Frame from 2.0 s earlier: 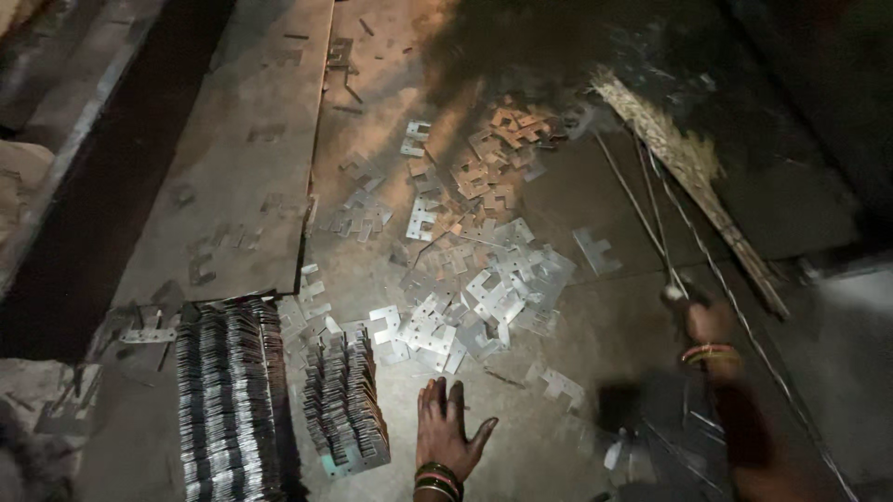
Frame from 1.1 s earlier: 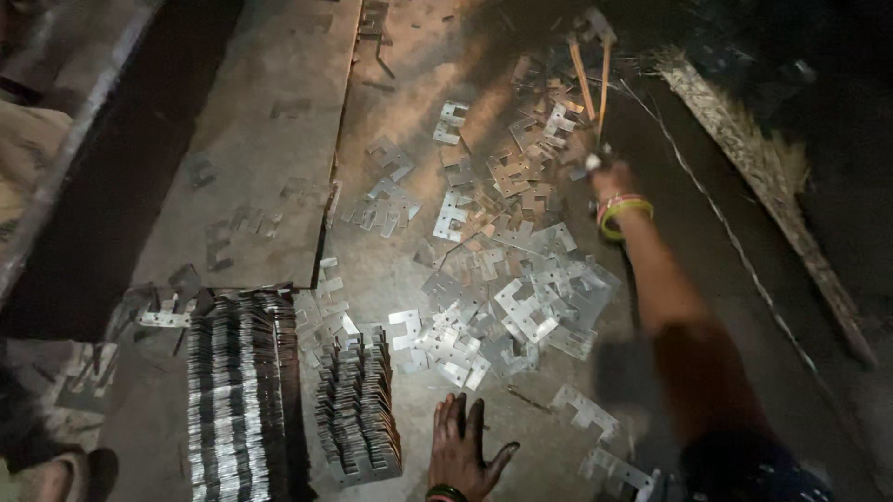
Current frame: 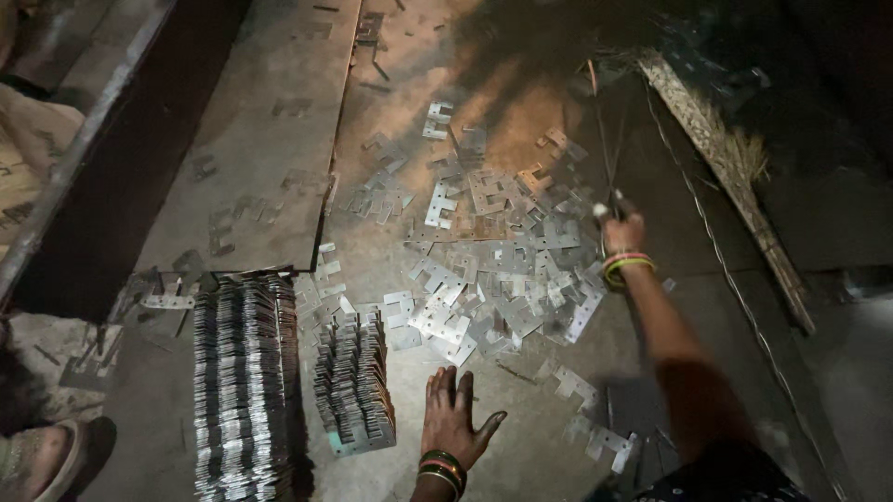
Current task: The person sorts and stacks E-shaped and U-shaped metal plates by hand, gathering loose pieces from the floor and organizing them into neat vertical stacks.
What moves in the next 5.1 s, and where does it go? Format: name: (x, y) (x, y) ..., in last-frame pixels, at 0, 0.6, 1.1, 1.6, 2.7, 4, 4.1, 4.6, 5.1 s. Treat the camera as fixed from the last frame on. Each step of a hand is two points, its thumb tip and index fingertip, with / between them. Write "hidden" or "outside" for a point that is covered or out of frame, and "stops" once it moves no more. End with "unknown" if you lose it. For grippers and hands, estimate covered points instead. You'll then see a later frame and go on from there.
pair of thin metal rods: (611, 160) (646, 200) (496, 199) (563, 294) (592, 325) (571, 267) (533, 232) (574, 292) (531, 261)
heap of loose metal plates: (500, 265) (500, 265) (500, 265) (507, 269) (515, 277) (520, 291) (520, 283) (519, 286) (514, 301)
left hand: (502, 413)/(465, 371) (504, 415)/(465, 372) (494, 415)/(456, 374) (499, 394)/(450, 350) (496, 378)/(422, 340) (497, 424)/(427, 378) (497, 426)/(428, 380) stops
right hand: (602, 208)/(614, 195) (642, 263)/(654, 250) (512, 248)/(520, 233) (641, 383)/(643, 367) (682, 393)/(682, 373) (622, 335)/(626, 309) (576, 288)/(587, 268) (625, 383)/(619, 356) (590, 322)/(595, 299)

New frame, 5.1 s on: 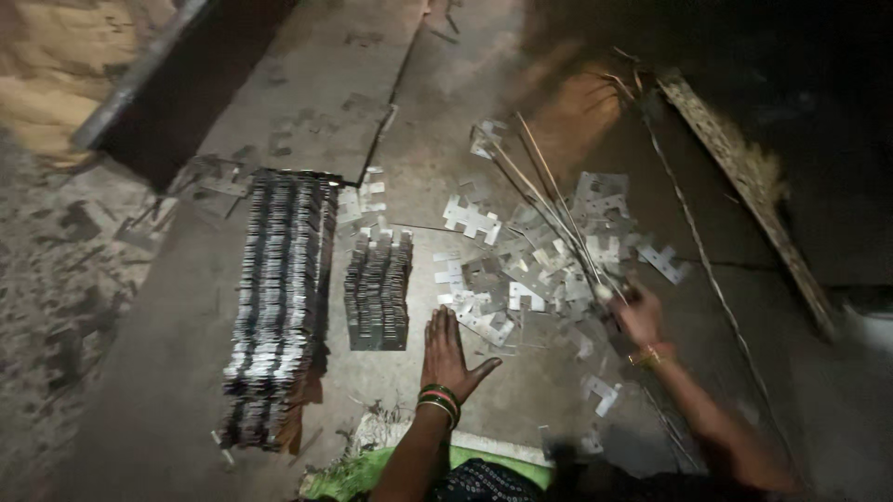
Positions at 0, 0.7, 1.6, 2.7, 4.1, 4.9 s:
pair of thin metal rods: (567, 229) (630, 326) (713, 363) hidden (727, 318) (727, 318)
small bundle of E-shaped plates: hidden hidden hidden (441, 344) (460, 359) (488, 382)
heap of loose metal plates: (541, 262) (546, 284) (536, 291) stops
left hand: (500, 362)/(447, 311) (503, 366)/(447, 312) (494, 335)/(472, 300) (435, 329)/(432, 320) (457, 348)/(453, 327) (460, 349)/(491, 356)
right hand: (609, 295)/(618, 276) (719, 418)/(726, 396) (714, 465)/(743, 460) unknown

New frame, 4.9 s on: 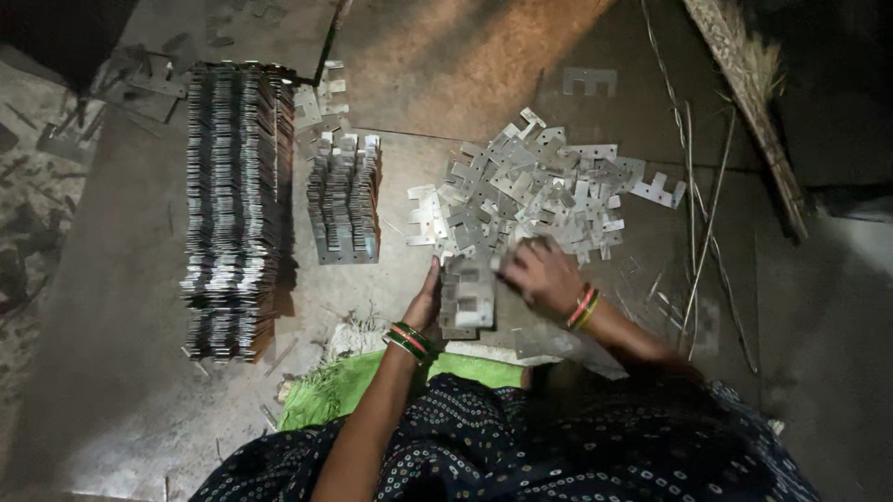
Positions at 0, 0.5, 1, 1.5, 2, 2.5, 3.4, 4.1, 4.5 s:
small bundle of E-shaped plates: (467, 296) (464, 297) (464, 294) (462, 302) (431, 291) (429, 294) (435, 293) (457, 287) (458, 291)
left hand: (440, 264)/(470, 272) (457, 270)/(470, 272) (452, 265)/(472, 271) (454, 287)/(451, 278) (425, 269)/(420, 263) (402, 258)/(429, 260) (424, 276)/(443, 273) (454, 287)/(440, 262) (419, 252)/(453, 260)
right hand: (525, 270)/(510, 260) (556, 236)/(564, 219) (541, 245)/(553, 214) (528, 215)/(521, 198) (490, 258)/(491, 234) (488, 281)/(483, 261) (488, 275)/(483, 244) (489, 289)/(488, 268) (497, 282)/(486, 278)

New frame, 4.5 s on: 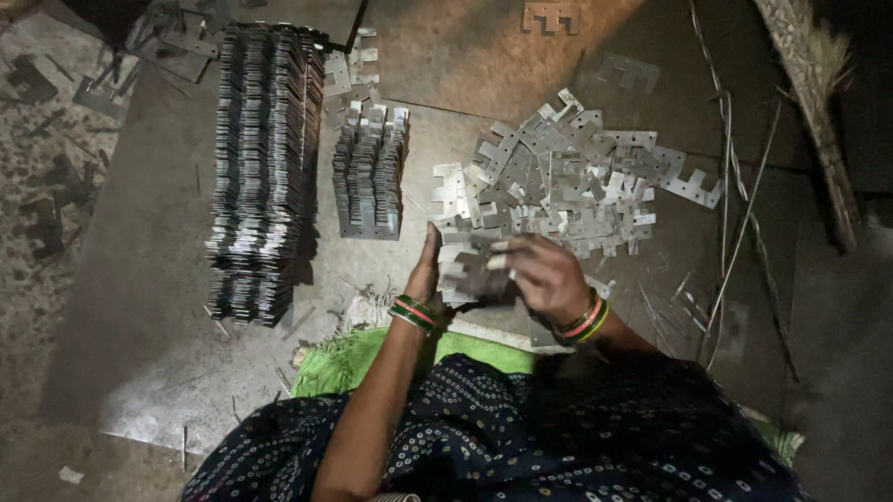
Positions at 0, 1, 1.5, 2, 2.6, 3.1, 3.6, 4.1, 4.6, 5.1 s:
small bundle of E-shaped plates: (472, 271) (486, 274) (484, 280) (493, 279) (497, 276) (497, 291) (496, 287) (503, 279) (494, 280) (489, 285)
left hand: (434, 228)/(467, 238) (454, 231)/(493, 241) (461, 239)/(508, 259) (480, 255)/(496, 253) (489, 254)/(510, 258) (492, 266)/(499, 262) (480, 249)/(495, 253) (480, 256)/(506, 261) (476, 263)/(493, 265) (496, 265)/(512, 269)
right hand: (513, 263)/(502, 259) (516, 276)/(507, 253) (607, 223)/(603, 206) (588, 261)/(583, 245) (569, 230)/(579, 211) (590, 215)/(566, 192) (614, 263)/(589, 232) (600, 259)/(602, 243) (620, 253)/(617, 234) (618, 266)/(611, 259)

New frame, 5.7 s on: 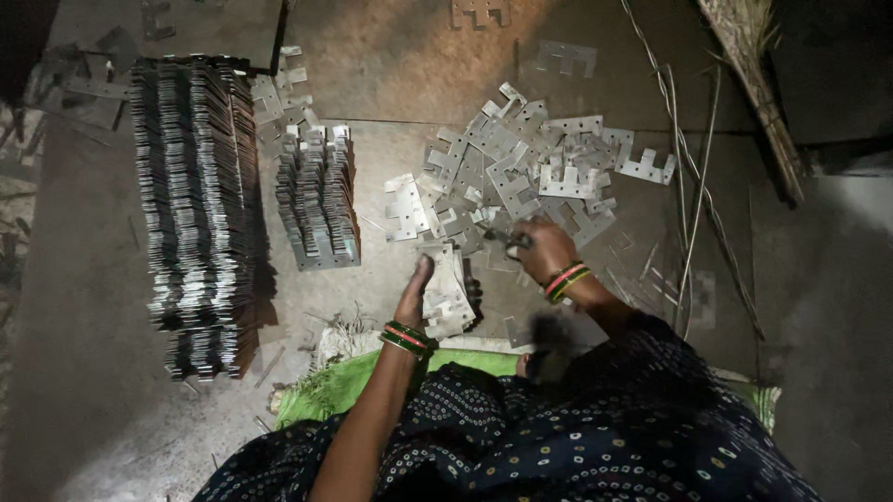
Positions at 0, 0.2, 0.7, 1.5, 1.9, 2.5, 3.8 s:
left hand: (425, 263)/(458, 267) (412, 264)/(439, 264) (427, 276)/(438, 269) (417, 277)/(436, 274) (406, 274)/(415, 276) (412, 275)/(421, 271) (407, 267)/(422, 262)
right hand: (515, 251)/(516, 231) (500, 262)/(499, 240) (516, 221)/(508, 209) (531, 242)/(527, 212) (530, 150)/(528, 141) (493, 190)/(496, 169) (516, 240)/(520, 225)

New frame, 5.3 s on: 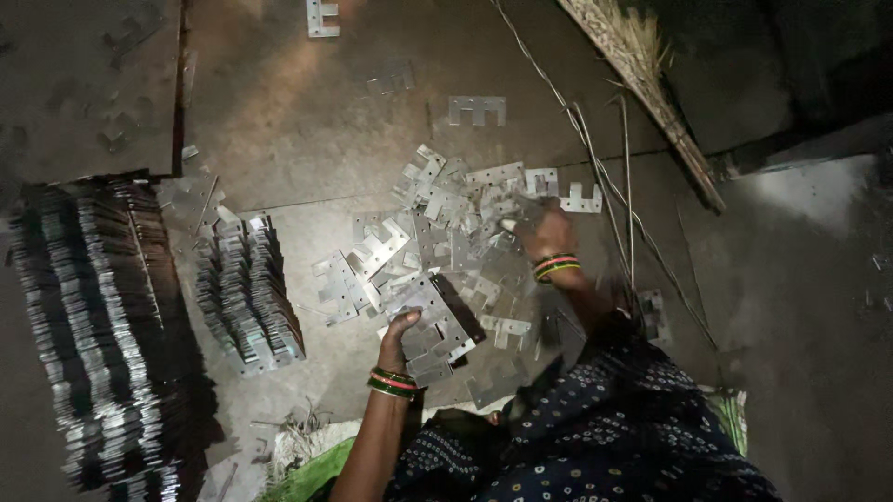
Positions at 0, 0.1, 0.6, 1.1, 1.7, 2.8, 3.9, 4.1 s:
small bundle of E-shaped plates: (431, 328) (435, 327) (423, 329) (431, 313) (423, 308) (355, 362) (356, 402) (358, 393)
E-shaped metal plate: (578, 201) (578, 201) (564, 198) (484, 286) hidden hidden hidden hidden
left hand: (412, 317)/(420, 310) (415, 315)/(422, 308) (391, 319)/(408, 314) (413, 297)/(424, 296) (408, 295)/(422, 287) (345, 353)/(352, 334) (299, 394)/(300, 365) (301, 381)/(310, 354)
right hand: (522, 232)/(547, 225) (523, 226)/(550, 205) (548, 222)/(568, 192) (529, 254)/(520, 228) (518, 209)/(518, 196) (386, 344)/(374, 315) (374, 421)/(343, 356) (374, 419)/(345, 348)

